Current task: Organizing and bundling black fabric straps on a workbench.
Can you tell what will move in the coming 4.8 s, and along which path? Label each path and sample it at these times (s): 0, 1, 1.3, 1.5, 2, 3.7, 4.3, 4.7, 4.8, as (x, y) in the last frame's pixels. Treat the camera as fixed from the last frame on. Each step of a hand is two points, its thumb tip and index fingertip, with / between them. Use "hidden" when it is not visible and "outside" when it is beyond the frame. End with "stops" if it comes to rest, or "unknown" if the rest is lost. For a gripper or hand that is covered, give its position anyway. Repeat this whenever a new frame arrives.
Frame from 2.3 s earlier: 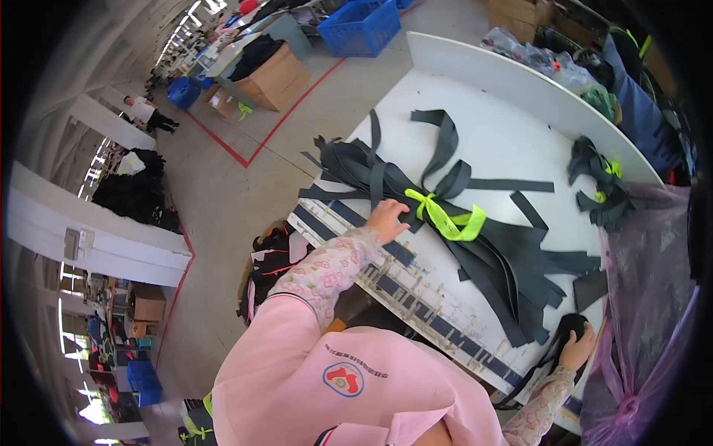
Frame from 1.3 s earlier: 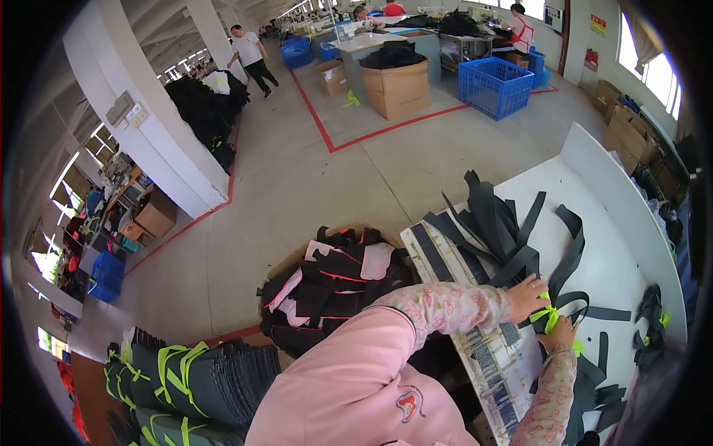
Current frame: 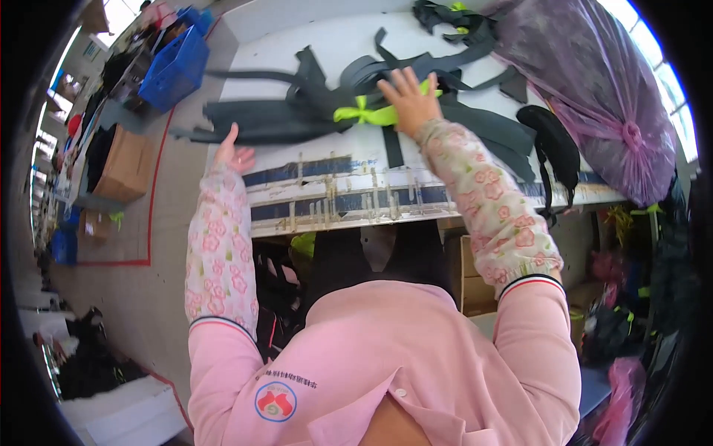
bundle of black fabric straps: (362, 106) (366, 93) (366, 93) (366, 93) (366, 93) (313, 151) (352, 111) (326, 136) (346, 119)
neon green ribbon: (368, 113) (373, 111) (373, 111) (373, 111) (373, 111) (395, 189) (364, 112) (354, 144) (376, 130)
left hand: (235, 124)/(234, 142) (303, 215)/(295, 185) (308, 226)/(298, 195) (327, 230)/(315, 201) (333, 218)/(329, 213) (349, 137)/(366, 129) (300, 116)/(313, 112) (350, 104)/(363, 101) (338, 120)/(349, 118)
right hand: (399, 122)/(382, 81) (338, 207)/(336, 195) (348, 213)/(341, 199) (368, 225)/(357, 204) (385, 235)/(375, 211) (245, 149)/(241, 121) (422, 102)/(414, 102) (507, 67)/(511, 72) (385, 76)/(386, 81)

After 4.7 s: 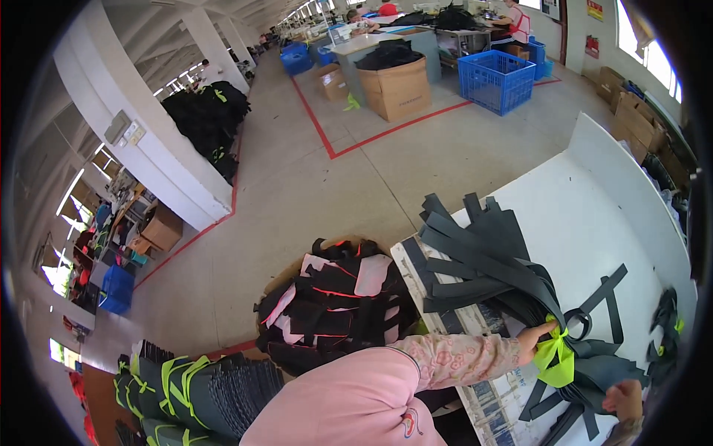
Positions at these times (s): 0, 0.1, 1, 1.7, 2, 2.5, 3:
bundle of black fabric straps: (557, 323) (576, 336) (570, 338) (571, 347) (579, 309) (585, 330) (577, 349)
neon green ribbon: (555, 351) (571, 365) (566, 364) (565, 369) (565, 369) (586, 351) (636, 389)
left hand: (590, 340)/(595, 348) (574, 332)/(578, 338) (571, 334)/(579, 338) (515, 242)/(519, 243) (483, 172)/(467, 169) (562, 338)/(598, 320) (560, 350)/(589, 325)

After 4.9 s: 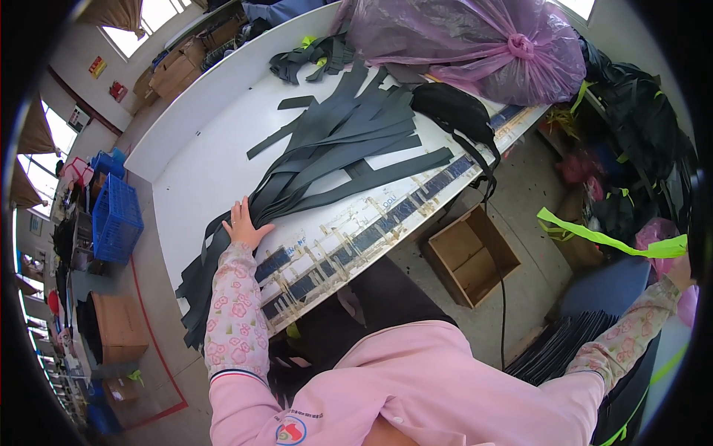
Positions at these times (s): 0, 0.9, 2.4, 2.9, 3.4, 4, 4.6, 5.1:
bundle of black fabric straps: (267, 198) (279, 184) stops
neon green ribbon: (607, 239) (476, 273) (483, 212) (476, 250) (475, 259) (469, 262) stops
black waist pouch: (451, 109) (451, 109) (451, 109) (451, 109) (451, 109) (451, 95) (395, 104) (449, 100)
open wooden box: (470, 256) (479, 245) (471, 246) (469, 255) (475, 256) stops
left hand: (268, 231)/(239, 200) (347, 273)/(335, 251) (348, 278)/(336, 256) unknown

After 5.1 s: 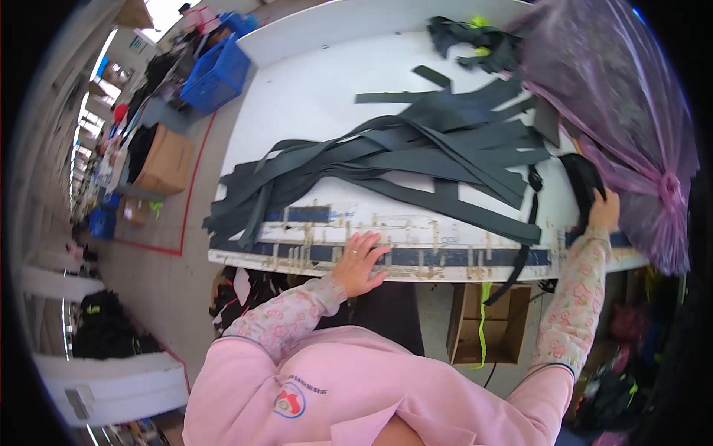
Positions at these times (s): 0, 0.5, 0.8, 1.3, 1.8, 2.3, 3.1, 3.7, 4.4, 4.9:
bundle of black fabric straps: (362, 154) (362, 154) (337, 164) (350, 137) (362, 141) (371, 175) (378, 170) (368, 134) (374, 122) (381, 164)
black waist pouch: (584, 187) (586, 205) stops
left hand: (386, 275)/(388, 249) (322, 233)/(304, 208) (270, 205)/(259, 182) (248, 165)/(250, 153) (338, 174)/(332, 120) (347, 218)/(356, 157) (344, 217)/(361, 158) (328, 160)/(334, 130) (330, 160)/(336, 121) (366, 206)/(367, 147)
right hand: (599, 191)/(605, 190) (495, 218)/(504, 180) (475, 205)/(479, 185) (488, 130)/(487, 121) (389, 165)/(386, 118) (372, 213)/(384, 172) (388, 177)/(388, 175) (456, 134)/(431, 132) (480, 68)/(476, 81) (458, 295)/(451, 298)

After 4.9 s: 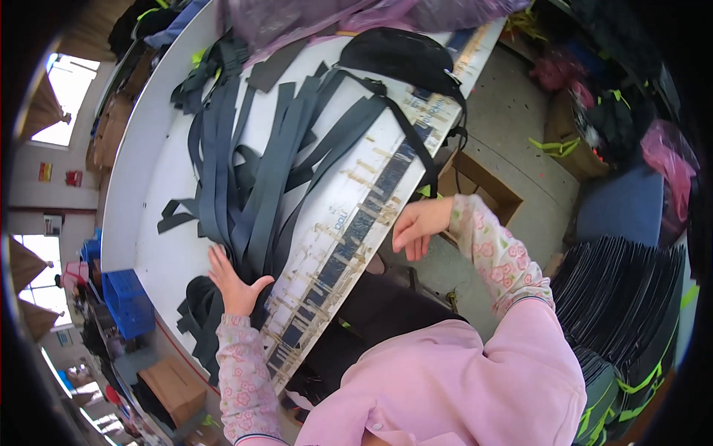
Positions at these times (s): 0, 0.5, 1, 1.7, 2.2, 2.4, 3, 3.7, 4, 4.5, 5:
bundle of black fabric straps: (245, 240) (245, 211) (245, 211) (245, 211) (245, 211) (245, 211) (245, 211) (245, 272) (251, 260) (225, 248) (227, 243)
left hand: (272, 276)/(222, 244) (397, 261)/(382, 221) (400, 280)/(407, 258) (401, 274)/(412, 253) (410, 264)/(412, 241) (405, 253)/(411, 230) (414, 235)/(404, 200) (266, 341)/(241, 337) (255, 326)/(230, 319) (226, 311)/(209, 311) (214, 278)/(202, 271)
right hand: (398, 245)/(401, 251) (392, 218)/(393, 216) (345, 214)/(344, 212) (346, 224)/(345, 221) (366, 244)/(365, 239) (374, 257)/(372, 251) (432, 255)/(419, 243) (319, 247)/(311, 233) (300, 212)/(285, 185) (249, 188)/(243, 177) (221, 240)/(213, 233)

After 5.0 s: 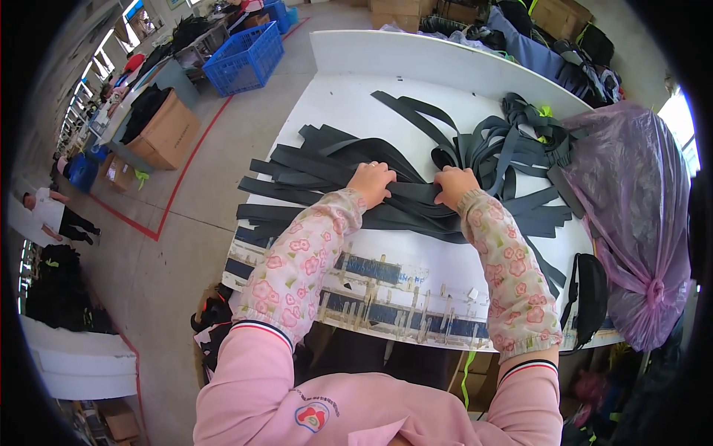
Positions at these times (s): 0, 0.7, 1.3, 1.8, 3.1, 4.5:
bundle of black fabric straps: (414, 195) (419, 208) (414, 202) (424, 203) (419, 206) (427, 207)
left hand: (389, 196)/(393, 181) (390, 259)/(394, 251) (385, 254)/(386, 237) (385, 241)/(395, 217) (397, 250)/(405, 240) (401, 252)/(410, 238)
right hand: (440, 202)/(441, 190) (440, 274)/(444, 267) (436, 246)/(439, 228) (435, 257)/(438, 232) (435, 247)/(433, 242) (435, 245)/(436, 238)

